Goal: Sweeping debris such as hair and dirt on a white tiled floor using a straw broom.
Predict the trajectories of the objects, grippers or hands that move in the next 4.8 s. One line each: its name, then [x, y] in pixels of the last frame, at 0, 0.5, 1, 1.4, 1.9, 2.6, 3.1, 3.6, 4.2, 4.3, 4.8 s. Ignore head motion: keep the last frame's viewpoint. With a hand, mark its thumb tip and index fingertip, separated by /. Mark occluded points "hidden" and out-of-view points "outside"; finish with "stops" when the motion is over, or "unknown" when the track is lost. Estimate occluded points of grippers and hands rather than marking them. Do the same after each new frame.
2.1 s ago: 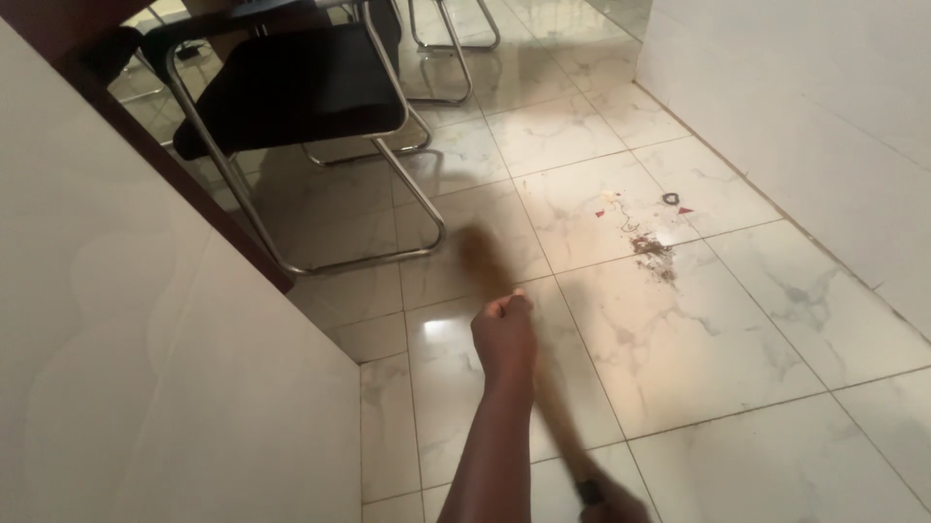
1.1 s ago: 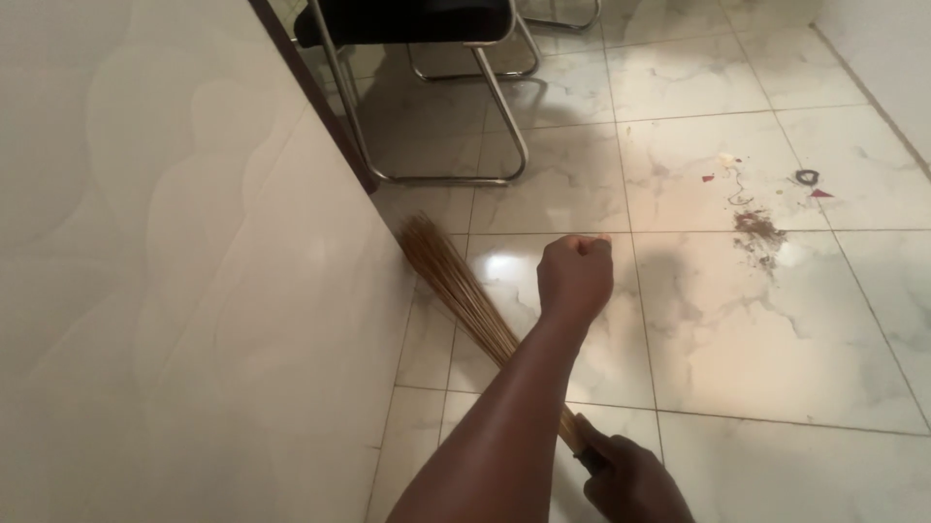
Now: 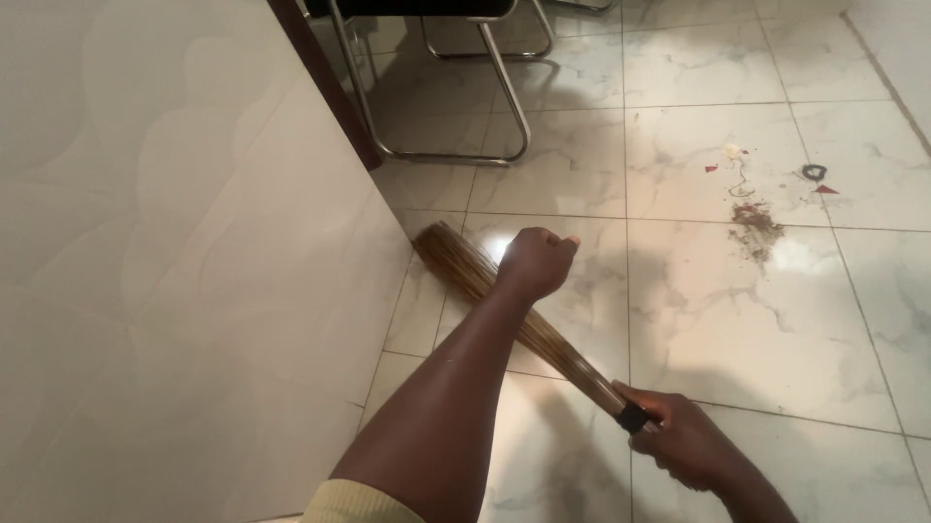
straw broom: [532, 331] [533, 349] [479, 312] [536, 326] [505, 355] [589, 332] [708, 319] [636, 353] [579, 314] [552, 324] [635, 255]
left hand: [578, 241]/[559, 260] [589, 240]/[570, 257] [580, 237]/[562, 255] [576, 227]/[561, 243] [589, 225]/[575, 245] [595, 217]/[583, 232] [590, 218]/[580, 231] [601, 220]/[588, 235] [598, 229]/[584, 240] [596, 232]/[583, 244] [567, 213]/[557, 225]
right hand: [638, 443]/[608, 387] [633, 443]/[607, 396] [563, 427]/[558, 411] [564, 439]/[575, 397] [556, 460]/[562, 427] [658, 464]/[679, 433] [792, 456]/[805, 427] [752, 463]/[772, 471] [661, 435]/[666, 426] [632, 429]/[639, 421] [625, 368]/[639, 362]

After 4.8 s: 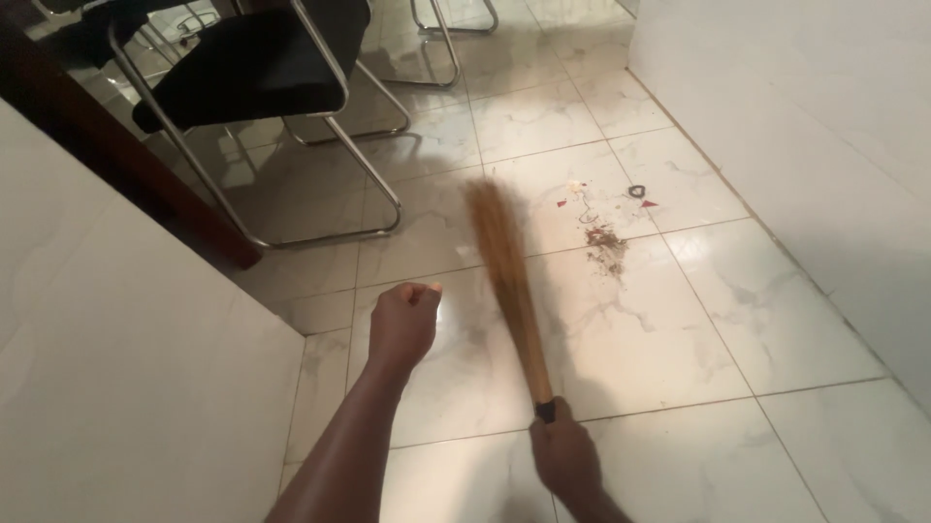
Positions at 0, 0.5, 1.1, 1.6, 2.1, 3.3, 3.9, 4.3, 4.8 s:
straw broom: [518, 307] [505, 284] [573, 354] [593, 377] [579, 330] [676, 277] [797, 275] [804, 282] [798, 330]
pile of dirt, hair and scraps: [605, 244] [605, 244] [605, 244] [605, 244] [553, 232] [548, 242] stops
left hand: [437, 287]/[433, 299] [425, 293]/[426, 305] [427, 317]/[429, 329] [417, 319]/[420, 331] [412, 314]/[415, 326] [511, 312]/[502, 321] [628, 343]/[613, 354] [664, 273]/[643, 286] [625, 241]/[603, 265]
right hand: [536, 421]/[549, 409] [521, 387]/[530, 375] [483, 477]/[505, 475] [500, 471]/[519, 481] [511, 439]/[527, 439] [687, 379]/[700, 375] [831, 394]/[844, 364] [822, 395]/[832, 368] [881, 454]/[891, 411]

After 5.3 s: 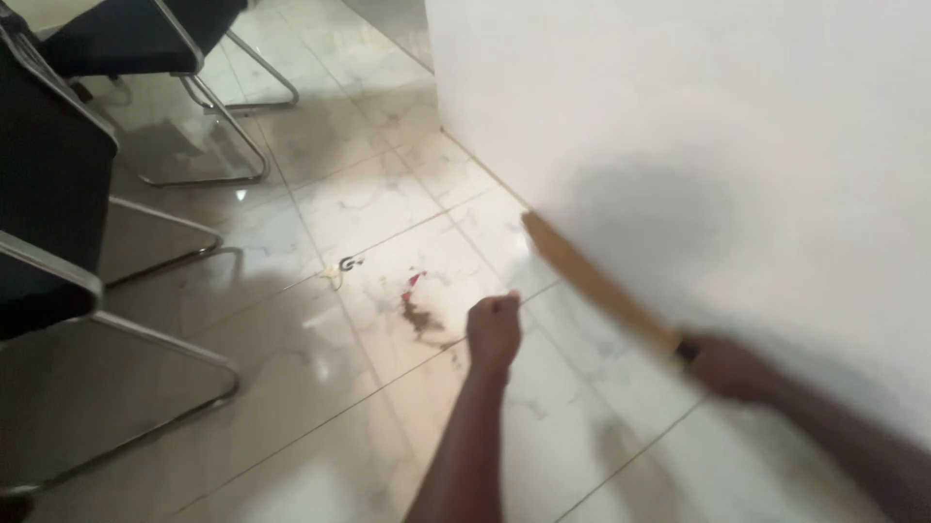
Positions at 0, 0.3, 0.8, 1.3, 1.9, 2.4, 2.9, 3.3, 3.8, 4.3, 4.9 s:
straw broom: [611, 293] [605, 288] [605, 282] [615, 277] [634, 285] [641, 308] [615, 277] [620, 265] [622, 292] [629, 306] [624, 320]
left hand: [513, 292]/[510, 315] [499, 288]/[501, 311] [464, 333]/[458, 354] [459, 317]/[458, 336] [487, 320]/[480, 354] [495, 317]/[489, 347] [497, 318]/[492, 344] [484, 316]/[479, 347] [481, 309]/[481, 335] [489, 308]/[488, 330] [493, 308]/[489, 327]
right hand: [683, 356]/[679, 342] [696, 350]/[678, 305] [658, 366]/[659, 340] [680, 350]/[671, 315] [706, 376]/[702, 340] [702, 394]/[713, 379] [645, 338]/[646, 324] [671, 335]/[665, 305] [689, 360]/[682, 324] [708, 396]/[711, 380] [704, 419]/[712, 407]

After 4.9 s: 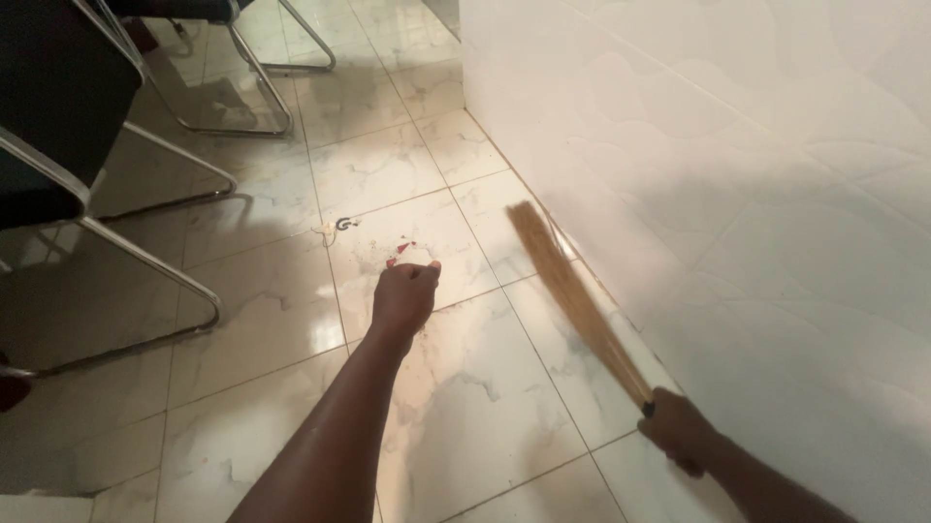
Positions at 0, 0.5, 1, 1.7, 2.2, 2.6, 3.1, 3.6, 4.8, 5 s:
straw broom: [588, 314] [599, 300] [565, 266] [545, 260] [530, 289] [539, 259] [549, 252] [520, 271] [500, 357] [503, 321]
pile of dirt, hair and scraps: [394, 261] [394, 261] [394, 261] [394, 261] [394, 261] [394, 261] [394, 261] [394, 261] [399, 267] [415, 244]
left hand: [437, 264]/[435, 283] [443, 266]/[439, 291] [436, 273]/[431, 301] [428, 272]/[423, 299] [430, 273]/[419, 308] [431, 271]/[424, 301] [424, 274]/[414, 304] [416, 268]/[412, 289] [376, 244]/[372, 265] [379, 246]/[375, 271]
right hand: [643, 420]/[655, 411] [642, 409]/[657, 403] [613, 352]/[618, 327] [621, 344]/[612, 311] [598, 371]/[593, 334] [602, 347]/[602, 314] [594, 322]/[595, 299] [608, 337]/[610, 320] [614, 425]/[626, 422] [606, 397]/[620, 397]

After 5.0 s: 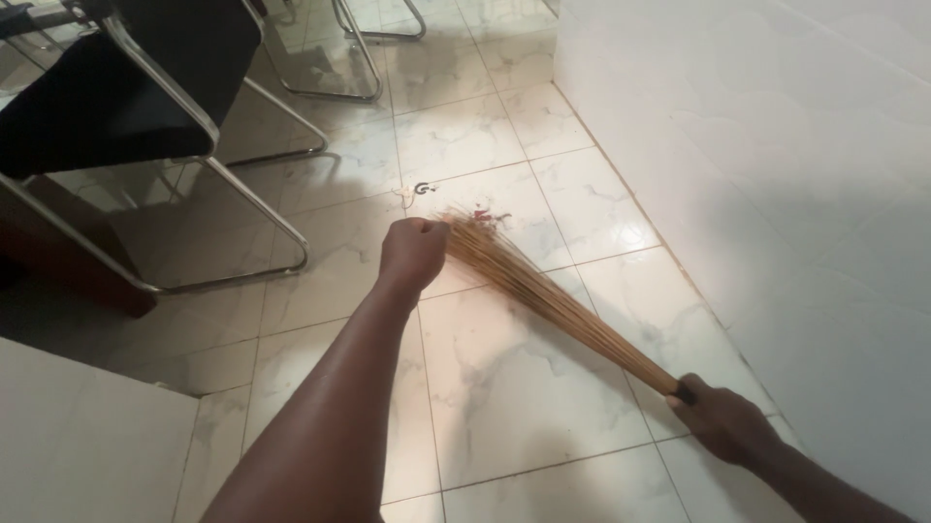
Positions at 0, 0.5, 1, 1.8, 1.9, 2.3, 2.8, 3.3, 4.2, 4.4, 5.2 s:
straw broom: [564, 311] [507, 352] [472, 351] [391, 335] [381, 333] [382, 275] [409, 270] [429, 285] [488, 297] [507, 314] [541, 301]
left hand: [447, 224]/[441, 248] [447, 225]/[441, 246] [432, 231]/[425, 250] [402, 241]/[399, 265] [405, 242]/[402, 264] [400, 251]/[396, 274] [399, 256]/[393, 276] [411, 264]/[404, 281] [444, 258]/[434, 275] [440, 254]/[428, 278] [456, 245]/[445, 261]
right hand: [670, 401]/[686, 403] [608, 428]/[622, 422] [568, 437]/[579, 434] [438, 404]/[447, 399] [421, 394]/[425, 393] [402, 360]/[403, 353] [442, 348]/[452, 322] [469, 369]/[471, 344] [556, 397]/[561, 376] [607, 424]/[608, 393] [672, 375]/[667, 351]

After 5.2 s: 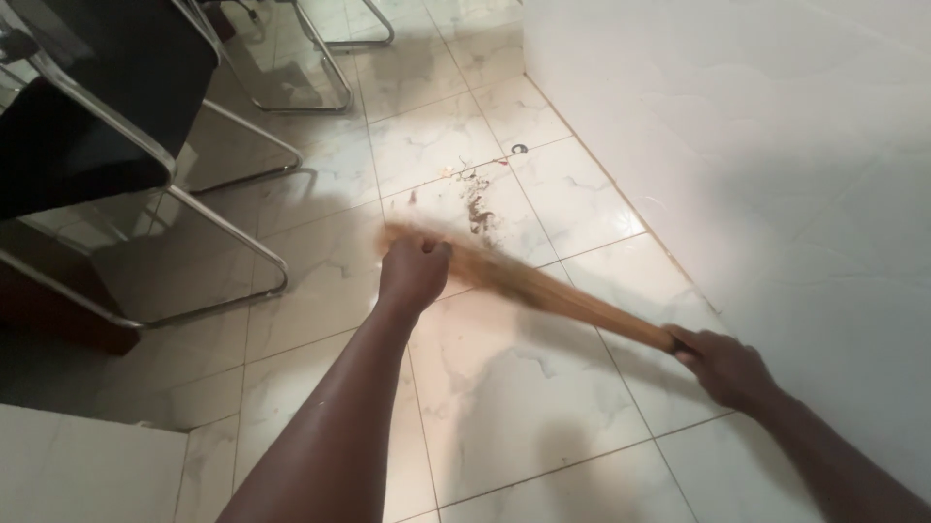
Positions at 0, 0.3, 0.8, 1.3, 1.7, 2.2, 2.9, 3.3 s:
straw broom: [541, 292] [582, 305] [580, 350] [563, 351] [593, 298] [588, 316] [632, 312] [652, 290]
right hand: [681, 353]/[673, 330] [721, 375]/[713, 366] [734, 406]/[755, 411] [712, 383]/[737, 395] [738, 365]/[765, 382] [741, 362]/[772, 377] [795, 338]/[856, 360] [801, 315]/[847, 325]

